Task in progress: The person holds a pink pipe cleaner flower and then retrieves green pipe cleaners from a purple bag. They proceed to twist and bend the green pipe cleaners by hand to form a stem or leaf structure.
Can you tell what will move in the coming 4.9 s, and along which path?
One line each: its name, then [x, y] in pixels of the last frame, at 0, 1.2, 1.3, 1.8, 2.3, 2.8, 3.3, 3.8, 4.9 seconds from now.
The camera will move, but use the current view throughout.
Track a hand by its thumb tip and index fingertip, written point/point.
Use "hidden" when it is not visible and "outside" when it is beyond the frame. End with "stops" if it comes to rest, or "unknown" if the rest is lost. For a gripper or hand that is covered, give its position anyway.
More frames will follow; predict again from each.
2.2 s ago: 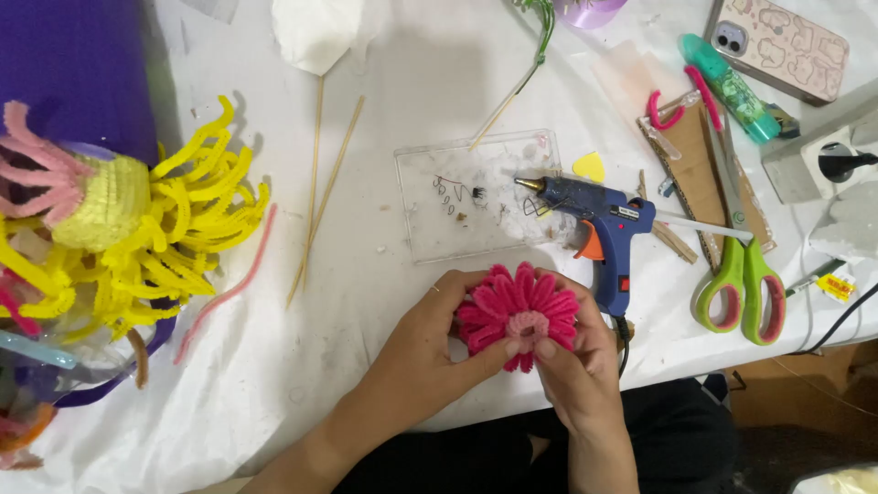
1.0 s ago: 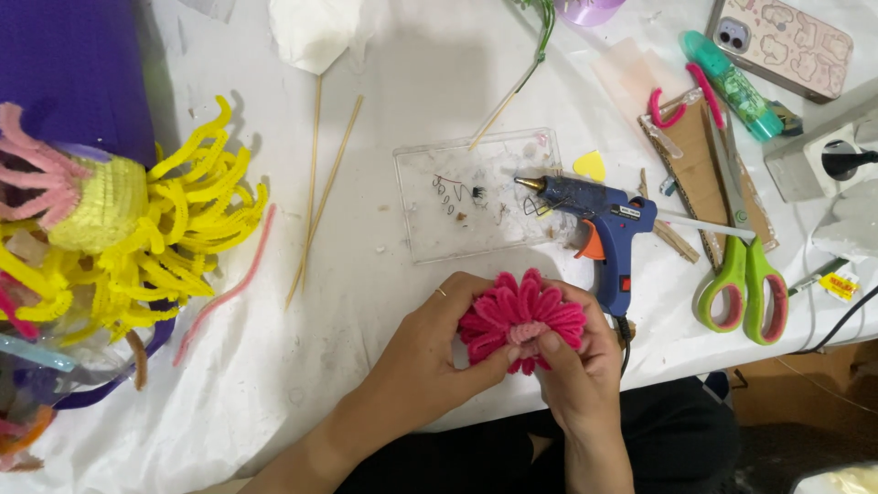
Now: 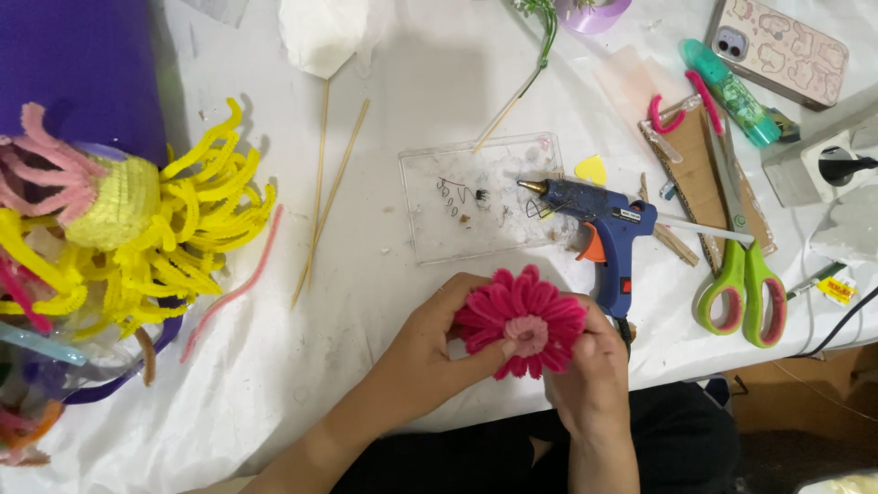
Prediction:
pink pipe cleaner flower: [523, 321] [527, 318] [526, 318] [529, 320] [526, 333] [521, 338] [523, 344] [530, 329] [525, 329]
left hand: [514, 343]/[511, 305] [524, 361]/[517, 297] [521, 359]/[516, 292] [517, 356]/[515, 305] [511, 334]/[510, 319] [508, 331]/[485, 335] [515, 338]/[498, 335] [495, 319]/[506, 307] [510, 337]/[517, 311]
right hand: [582, 342]/[545, 307] [555, 333]/[563, 319] [555, 330]/[563, 319] [559, 328]/[567, 318] [543, 355]/[559, 318] [544, 353]/[556, 310] [543, 354]/[557, 311] [553, 344]/[568, 300] [521, 353]/[538, 319]

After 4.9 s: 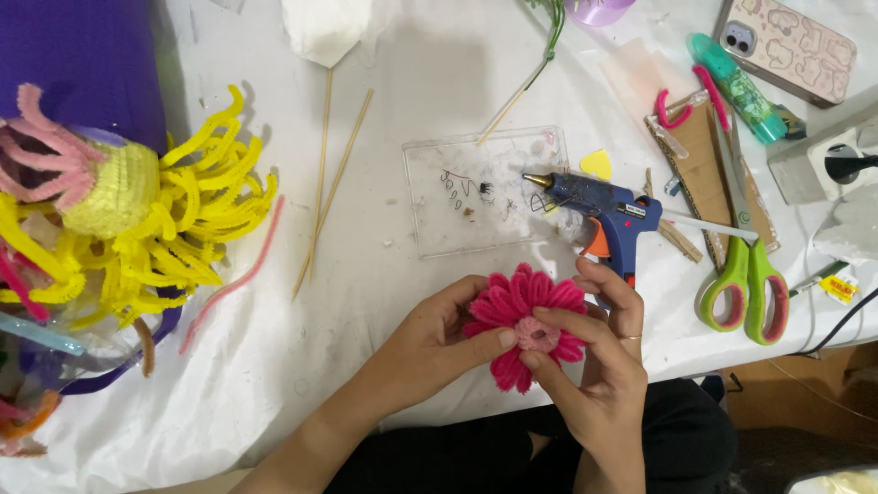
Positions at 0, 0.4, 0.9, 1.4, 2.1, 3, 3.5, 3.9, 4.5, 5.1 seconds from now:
pink pipe cleaner flower: [528, 325] [530, 320] [520, 292] [516, 283] [469, 254] [494, 295] [497, 313] stops
left hand: [513, 332]/[520, 307] [504, 323]/[513, 294] [493, 308]/[497, 270] [490, 302]/[489, 262] [432, 251]/[458, 230] [464, 279]/[474, 265] [483, 311]/[492, 283] [537, 403]/[543, 400] [512, 364]/[505, 374] [482, 328]/[486, 325]
right hand: [524, 349]/[541, 316] [538, 357]/[577, 295] [554, 341]/[562, 319] [587, 340]/[571, 344] [746, 366]/[715, 400] [637, 373]/[603, 386] [585, 387]/[618, 328] [541, 409]/[657, 310] [534, 398]/[635, 307] [663, 315]/[689, 288]

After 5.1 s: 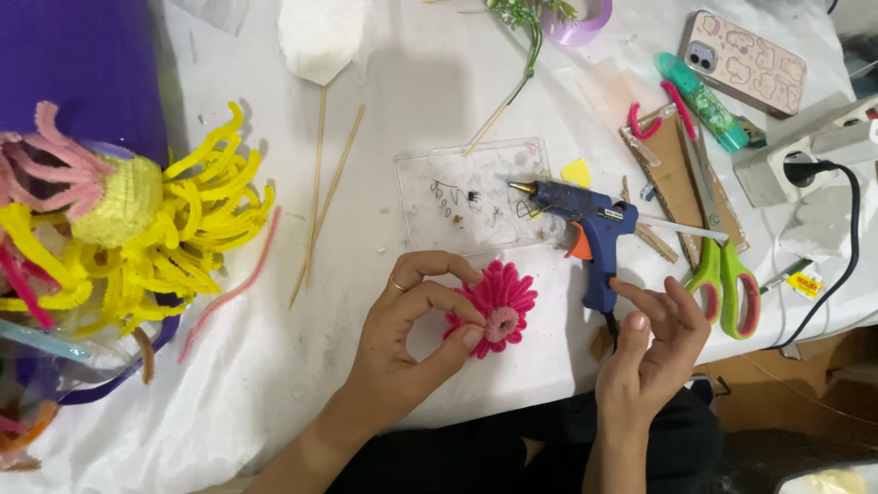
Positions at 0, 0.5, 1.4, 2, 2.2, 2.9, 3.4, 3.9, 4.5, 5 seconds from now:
left hand: [476, 326]/[480, 323] [470, 313]/[501, 310] [514, 358]/[484, 256] [522, 374]/[485, 261] [518, 381]/[483, 260] [523, 408]/[491, 268] [492, 345]/[497, 292] [669, 433]/[700, 407] outside outside
right hand: [644, 313]/[667, 287] [617, 290]/[646, 262] [517, 369]/[523, 368] [560, 356]/[550, 358] [539, 374]/[535, 376] [542, 404]/[531, 399] [624, 388]/[614, 391] [732, 431]/[709, 361] outside/[692, 358] [661, 463]/[686, 368]

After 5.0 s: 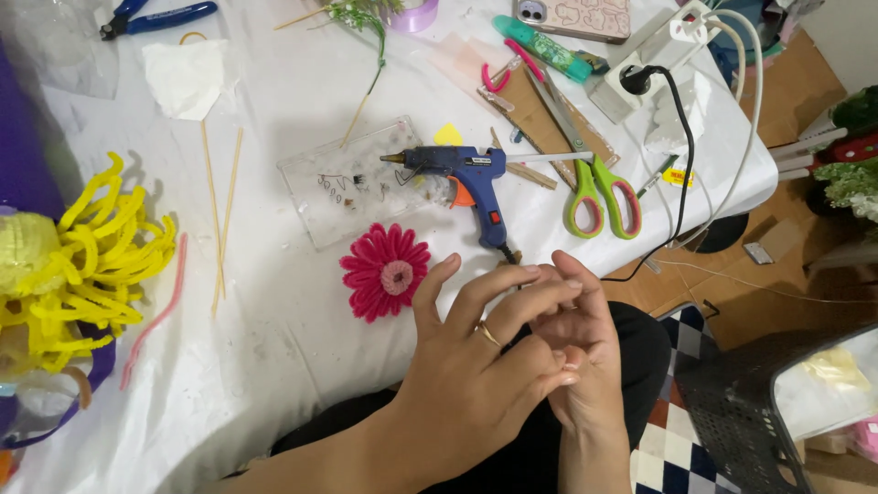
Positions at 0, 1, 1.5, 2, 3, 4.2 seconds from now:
left hand: [570, 349]/[548, 359] [576, 374]/[559, 364] [577, 376]/[577, 367] [566, 358]/[564, 370] [560, 347]/[551, 366] [535, 340]/[533, 358]
right hand: [542, 342]/[560, 262] [660, 392]/[562, 261] [633, 374]/[548, 259] [607, 369]/[537, 260] [552, 312]/[558, 266] [570, 402]/[593, 274]

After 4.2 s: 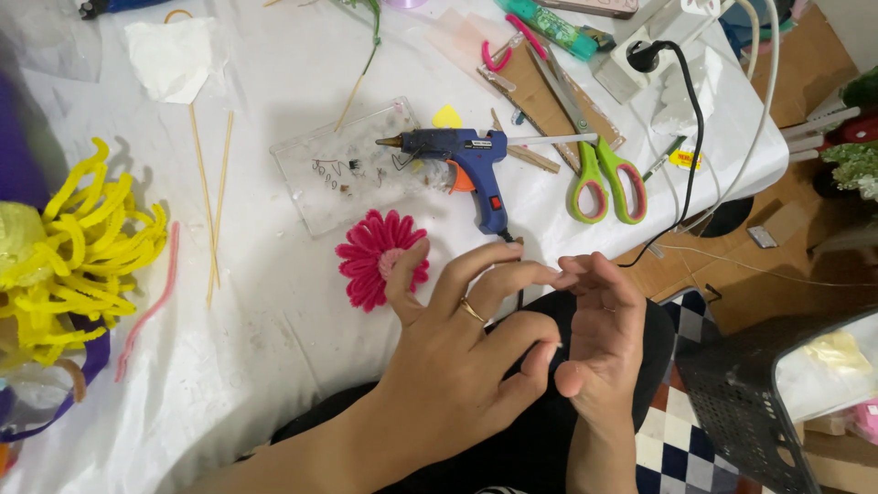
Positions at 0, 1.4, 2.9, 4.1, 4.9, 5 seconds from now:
left hand: [538, 331]/[535, 349] [530, 386]/[519, 388] [528, 364]/[511, 367] [529, 307]/[570, 307] [570, 382]/[520, 218] [567, 380]/[529, 227]
right hand: [573, 393]/[598, 261] [534, 390]/[603, 279] [528, 376]/[597, 272] [565, 320]/[567, 318] [586, 382]/[568, 358] [567, 377]/[557, 362]

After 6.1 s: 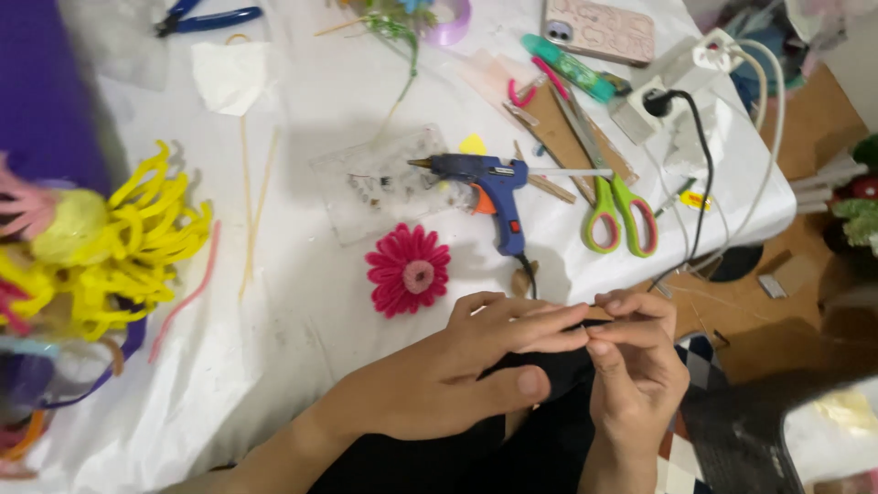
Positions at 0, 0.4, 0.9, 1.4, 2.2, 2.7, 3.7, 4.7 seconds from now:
purple tote bag: [44, 103] [44, 103] [44, 103] [44, 103] [44, 103] [44, 103] outside [19, 81]
black plastic bag: hidden outside outside outside outside outside outside [0, 389]
left hand: [546, 380]/[594, 335] [238, 409]/[291, 388] outside outside outside outside outside [89, 426]/[67, 374]
right hand: [595, 337]/[594, 330] [580, 282]/[552, 297] [310, 342]/[320, 348] [241, 378]/[242, 378] [261, 388]/[275, 390] [310, 316]/[341, 340] outside/[8, 370] outside

